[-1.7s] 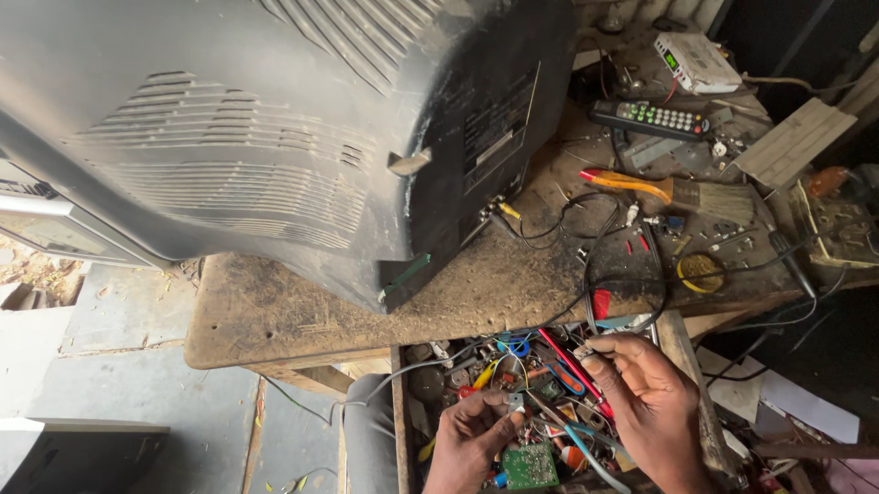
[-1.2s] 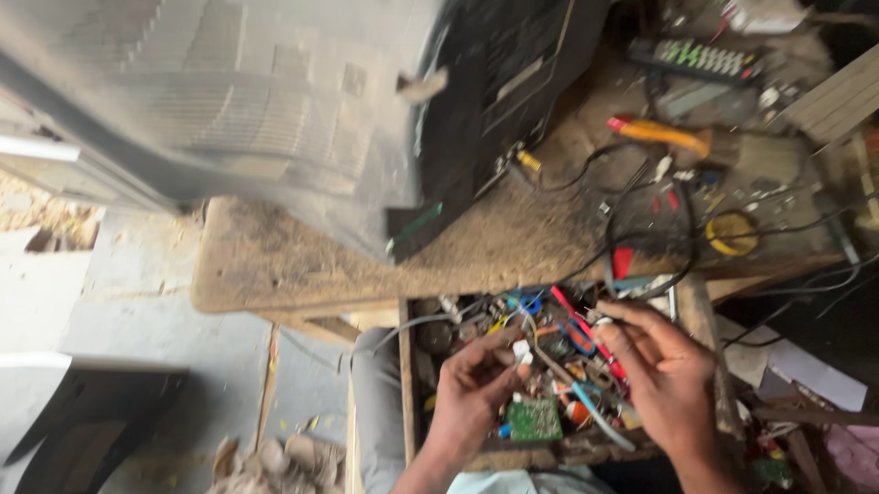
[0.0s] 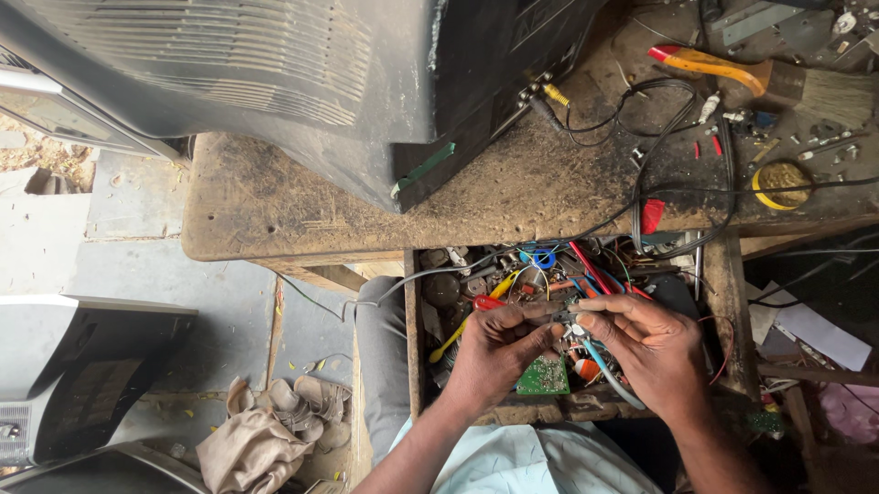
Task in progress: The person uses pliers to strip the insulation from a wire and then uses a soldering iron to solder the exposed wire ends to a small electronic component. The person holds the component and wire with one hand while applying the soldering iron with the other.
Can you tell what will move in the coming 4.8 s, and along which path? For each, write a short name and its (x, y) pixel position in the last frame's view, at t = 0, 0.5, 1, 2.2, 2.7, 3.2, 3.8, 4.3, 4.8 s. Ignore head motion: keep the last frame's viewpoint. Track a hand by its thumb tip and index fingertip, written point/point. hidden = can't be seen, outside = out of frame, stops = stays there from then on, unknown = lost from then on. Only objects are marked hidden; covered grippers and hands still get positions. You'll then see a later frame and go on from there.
left hand: (556, 331)/(564, 309) (561, 340)/(561, 317) (557, 338)/(550, 309) (551, 331)/(539, 302) (556, 326)/(538, 302) (563, 327)/(550, 308) stops
right hand: (591, 322)/(585, 302) (585, 322)/(581, 304) (593, 323)/(585, 298) (576, 344)/(579, 301) (553, 338)/(580, 304) (562, 335)/(587, 308) stops

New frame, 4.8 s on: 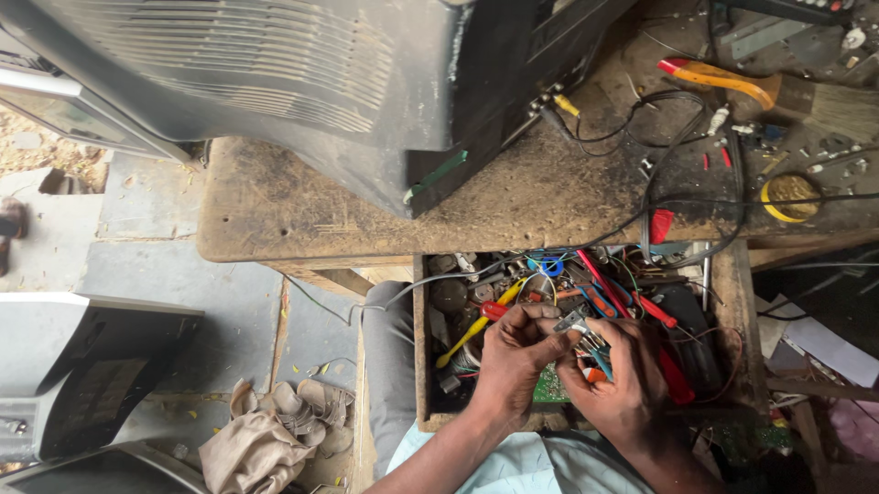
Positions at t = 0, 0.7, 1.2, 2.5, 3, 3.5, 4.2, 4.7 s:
small gray switch component: (567, 321) (571, 322) (545, 343) hidden hidden hidden hidden hidden
small black and metal switch component: (591, 340) (593, 341) (696, 266) (611, 190) stops
small blue switch component with metal pins: (772, 133) (772, 133) (772, 133) (772, 133) (772, 133) (778, 134) (617, 331) (589, 342)
left hand: (570, 339)/(561, 314) (569, 339)/(561, 320) (537, 344)/(532, 326) unknown
right hand: (572, 346)/(595, 316) (569, 353)/(600, 321) (668, 279)/(708, 255) (574, 213)/(625, 177) (772, 196)/(814, 179) (774, 156)/(782, 113) (631, 356)/(619, 306) (624, 349)/(620, 303)

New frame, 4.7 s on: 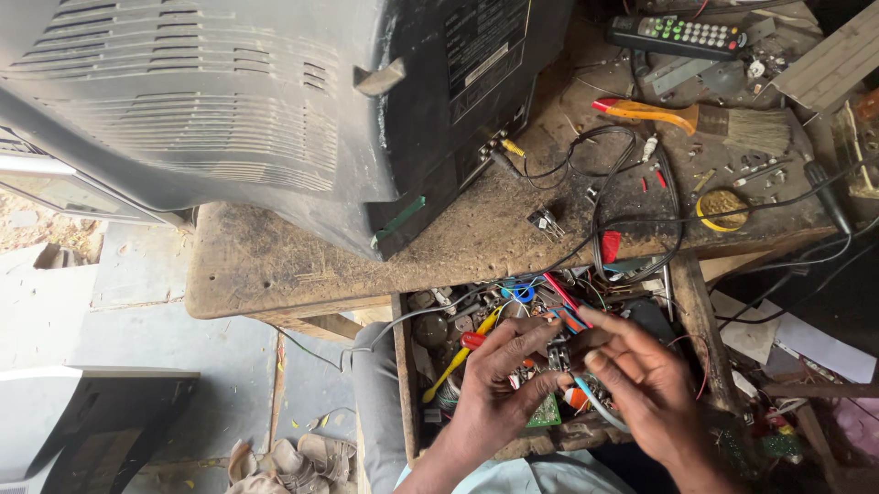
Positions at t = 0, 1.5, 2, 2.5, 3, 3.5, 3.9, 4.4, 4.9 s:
soldering iron with dark handle: (817, 176) (839, 229) (810, 332) (665, 295) (665, 296) (666, 302) (664, 303) stops
small blue switch component with metal pins: (559, 355) (518, 311) (523, 236) stops
left hand: (572, 387)/(561, 324) (526, 333)/(521, 285) (516, 258)/(524, 214) (521, 260)/(526, 216) (520, 259)/(525, 215) (519, 258)/(524, 215) (516, 256)/(524, 214) (515, 259)/(526, 218) (515, 261)/(528, 220)
right hand: (596, 360)/(589, 316) (824, 277)/(842, 265) (801, 339)/(805, 317) (711, 322)/(709, 293) (704, 319)/(700, 294) (710, 322)/(706, 302) (707, 325)/(704, 300) (704, 318)/(697, 301) (699, 316)/(690, 305)

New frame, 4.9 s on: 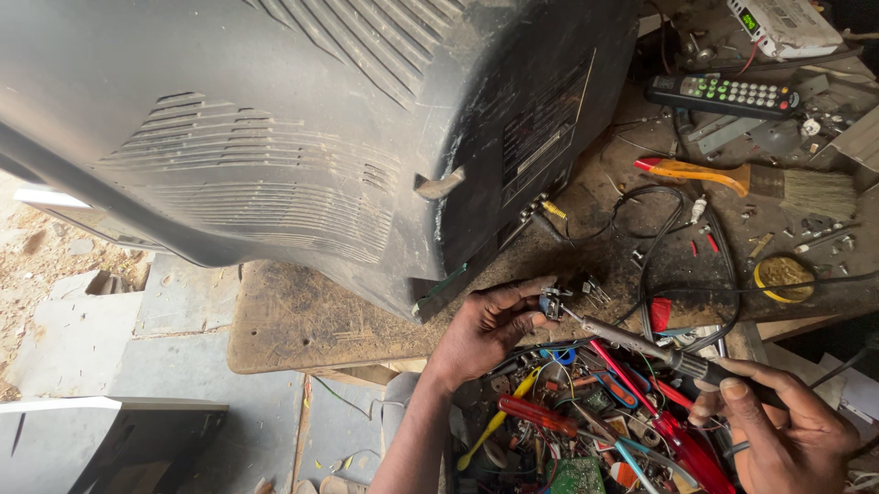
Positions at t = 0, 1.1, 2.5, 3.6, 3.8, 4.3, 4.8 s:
soldering iron with dark handle: (688, 364) (688, 361) (681, 361) (673, 358) (686, 352) (738, 359) (690, 369)
small blue switch component with metal pins: (551, 303) (551, 304) (548, 302) (545, 305) (556, 294) (541, 287) (543, 300)
left hand: (541, 323)/(553, 282) (540, 323)/(555, 281) (541, 323)/(552, 279) (542, 323)/(556, 284) (550, 314)/(563, 278) (537, 308)/(522, 259) (536, 314)/(537, 277)
right hand: (732, 384)/(721, 370) (734, 378)/(722, 361) (718, 383)/(710, 363) (708, 382)/(699, 356) (723, 378)/(715, 351) (778, 392)/(771, 370) (733, 394)/(720, 371)

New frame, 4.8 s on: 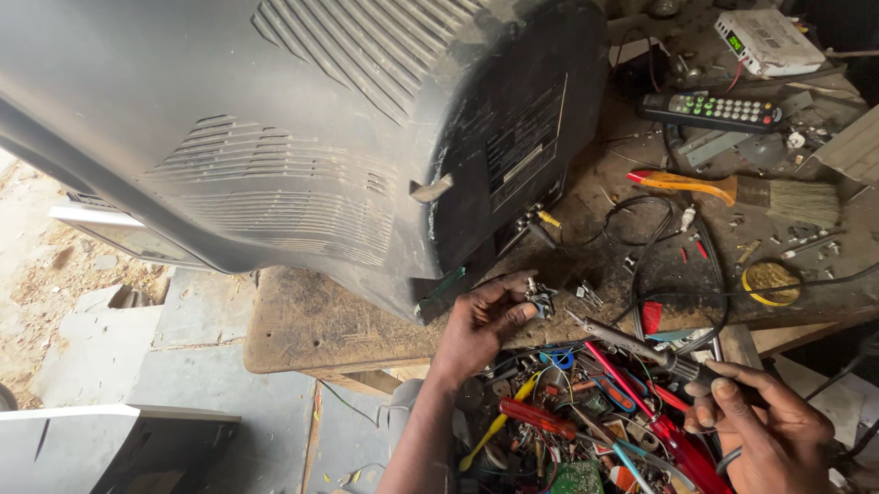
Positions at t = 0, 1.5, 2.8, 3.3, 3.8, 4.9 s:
soldering iron with dark handle: (681, 366) (661, 374) (646, 386) (641, 384) (658, 371) (674, 369)
small blue switch component with metal pins: (538, 299) (539, 302) (541, 298) (538, 294) (526, 282) (531, 295)
right hand: (723, 389)/(710, 367) (695, 404)/(699, 381) (686, 435)/(676, 402) (675, 438)/(662, 404) (686, 405)/(691, 381) (715, 395)/(713, 372)

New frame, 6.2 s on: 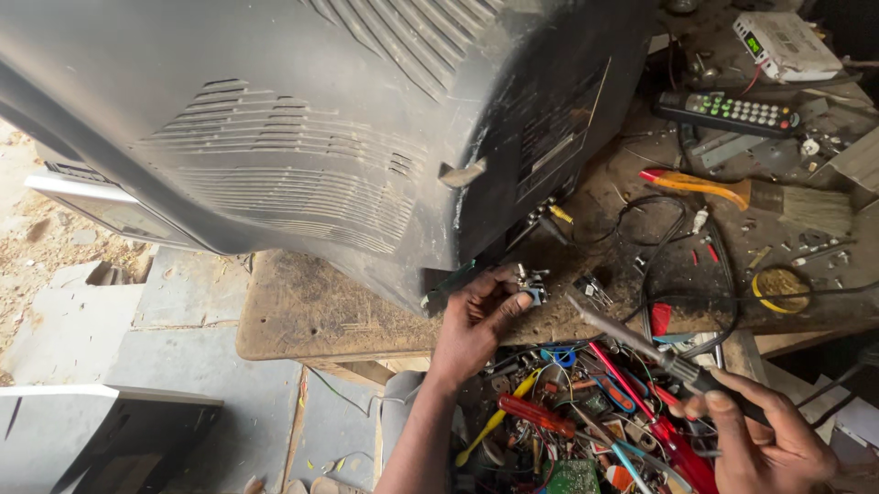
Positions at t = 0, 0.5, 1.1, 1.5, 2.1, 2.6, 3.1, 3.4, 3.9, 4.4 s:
soldering iron with dark handle: (683, 368) (674, 372) (683, 352) (685, 328) (675, 316) (676, 323) (671, 333) (668, 341) (687, 346) (722, 345)
small blue switch component with metal pins: (532, 287) (541, 293) (545, 294) (553, 300) (559, 302) (559, 305) (558, 305) (558, 306) (546, 296) (527, 287)
left hand: (526, 300)/(523, 275) (533, 307)/(534, 280) (539, 311)/(542, 279) (546, 315)/(550, 283) (551, 316)/(559, 283) (551, 319)/(560, 284) (549, 318)/(558, 286) (549, 317)/(557, 287) (528, 312)/(537, 283) (522, 309)/(517, 277)
right hand: (721, 396)/(720, 377) (716, 398)/(708, 378) (728, 376)/(718, 347) (734, 342)/(720, 316) (723, 329)/(707, 301) (722, 339)/(710, 312) (713, 355)/(703, 326) (706, 369)/(696, 336) (726, 372)/(729, 343) (760, 384)/(769, 359)

